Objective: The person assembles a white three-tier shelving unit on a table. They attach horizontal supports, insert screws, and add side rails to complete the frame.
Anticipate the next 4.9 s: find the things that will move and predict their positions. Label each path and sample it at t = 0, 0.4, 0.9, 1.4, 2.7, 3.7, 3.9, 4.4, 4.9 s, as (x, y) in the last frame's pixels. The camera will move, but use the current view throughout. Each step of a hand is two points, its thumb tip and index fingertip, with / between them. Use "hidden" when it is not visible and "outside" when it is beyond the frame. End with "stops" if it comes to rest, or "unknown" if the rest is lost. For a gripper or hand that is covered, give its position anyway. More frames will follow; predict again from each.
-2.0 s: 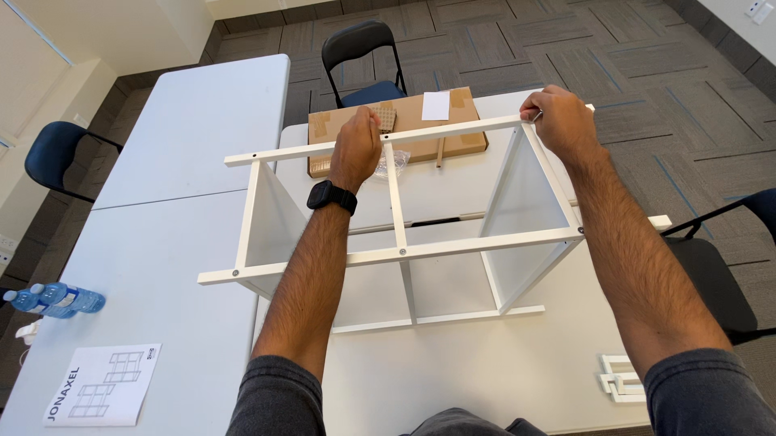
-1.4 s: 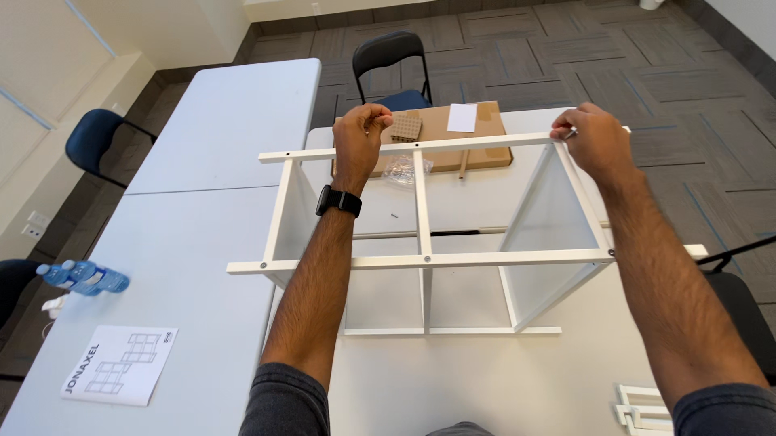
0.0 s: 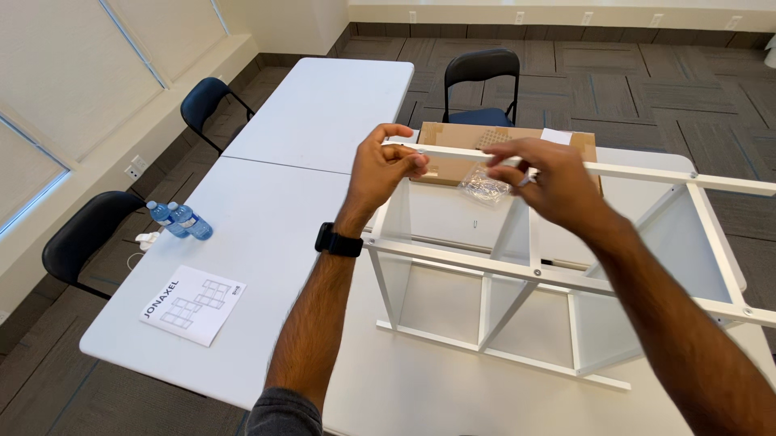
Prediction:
small metal Allen key: (529, 177) (486, 150) (571, 143) (555, 152) (544, 162) hidden hidden hidden hidden
small silver screw: hidden (453, 138) (542, 144) (530, 161) (528, 165) (527, 165) hidden hidden hidden
left hand: (427, 159)/(411, 134) (456, 145)/(448, 120) (531, 156)/(529, 135) (521, 171)/(522, 160) (519, 172)/(520, 163) stops
right hand: (490, 171)/(486, 153) (461, 148)/(452, 132) (548, 137)/(542, 131) (540, 154)/(536, 147) (535, 159)/(534, 158) (536, 160)/(533, 158) (530, 158)/(537, 157) stops

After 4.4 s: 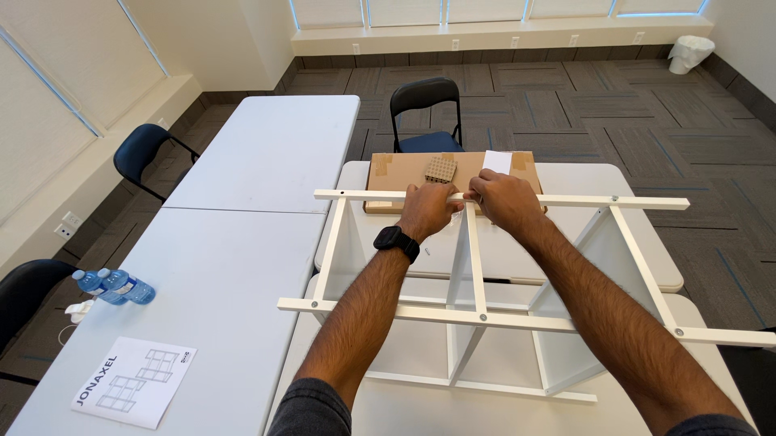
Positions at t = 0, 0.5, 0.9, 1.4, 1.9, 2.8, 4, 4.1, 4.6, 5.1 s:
right hand: (473, 195)/(471, 190) (469, 195)/(473, 189) (468, 196)/(474, 190) (473, 198)/(469, 189) (475, 198)/(471, 193) (491, 190)/(477, 175) (477, 188)/(471, 191) stops

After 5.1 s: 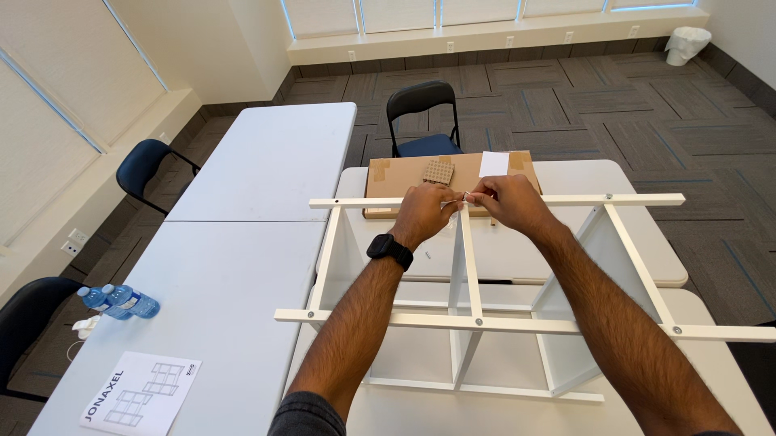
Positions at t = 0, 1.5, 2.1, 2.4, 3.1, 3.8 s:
left hand: (459, 203)/(464, 198) (483, 250)/(462, 196) stops
right hand: (473, 194)/(474, 193) (473, 179)/(487, 188) (456, 188)/(460, 193) (467, 182)/(481, 198) (466, 184)/(482, 206) (474, 184)/(490, 200)

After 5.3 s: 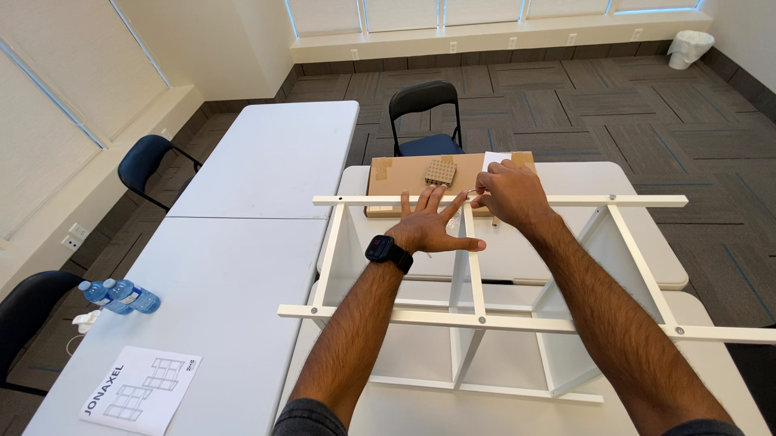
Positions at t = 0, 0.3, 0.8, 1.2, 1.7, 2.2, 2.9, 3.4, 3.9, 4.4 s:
small metal Allen key: (475, 194) (472, 193) (472, 192) (472, 192) (540, 193) (613, 193) (608, 197) stops
left hand: (485, 247)/(466, 195) (484, 246)/(465, 194) (487, 245)/(466, 193) (485, 246)/(465, 194) (489, 243)/(473, 196) (587, 240)/(585, 200) (592, 240)/(598, 200) stops
right hand: (476, 200)/(480, 190) (471, 195)/(482, 190) (471, 191)/(479, 189) (473, 194)/(470, 188) (524, 168)/(524, 167) (619, 189)/(617, 186) (613, 193)/(611, 193) (618, 197)/(611, 198) (616, 189)/(607, 197) (613, 195)/(608, 196)

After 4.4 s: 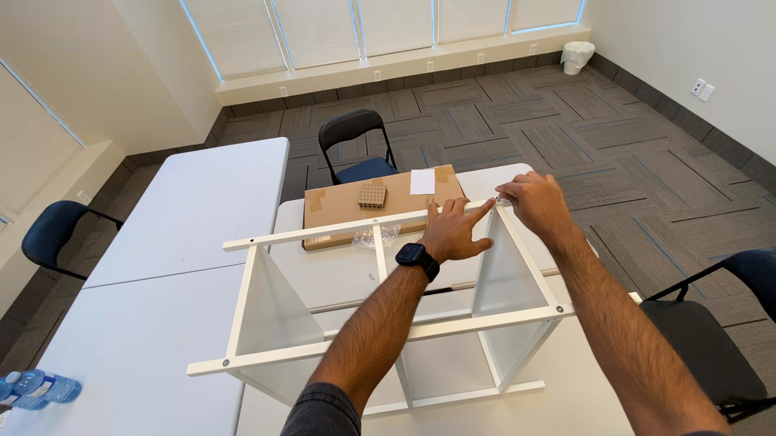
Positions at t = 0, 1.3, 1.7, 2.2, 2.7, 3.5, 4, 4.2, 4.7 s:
right hand: (503, 193)/(501, 194) (486, 200)/(488, 197) (495, 197)/(490, 197) (498, 185)/(501, 186) (489, 183)/(507, 210) (494, 184)/(510, 213) (500, 178)/(509, 189) (501, 178)/(516, 206) (493, 184)/(496, 191)

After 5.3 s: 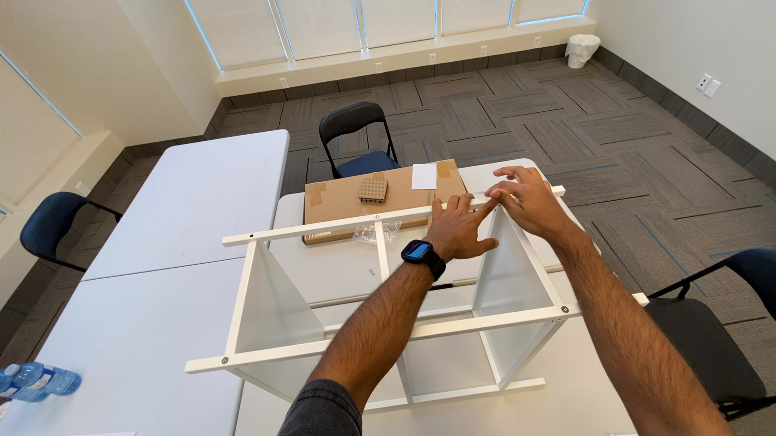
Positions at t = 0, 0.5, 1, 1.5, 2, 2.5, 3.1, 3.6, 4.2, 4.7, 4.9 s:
small metal Allen key: (497, 195) (504, 185) (507, 184) (504, 184) (508, 188) (516, 187) (507, 191) (505, 186) (485, 220) (472, 230) (485, 225)
left hand: (498, 240)/(498, 198) (499, 239)/(498, 198) (498, 239)/(499, 196) (498, 240)/(499, 196) (497, 240)/(499, 197) (497, 240)/(498, 196) (498, 240)/(498, 197) (492, 236)/(491, 195) (369, 267)/(378, 262) (290, 294)/(289, 282) (291, 297)/(290, 280)
right hand: (488, 188)/(490, 196) (497, 187)/(501, 180) (505, 187)/(507, 179) (504, 188)/(501, 180) (506, 187)/(513, 187) (509, 187)/(520, 190) (512, 189)/(506, 191) (508, 182)/(507, 184) (484, 217)/(488, 215) (475, 232)/(471, 235) (490, 225)/(486, 231)

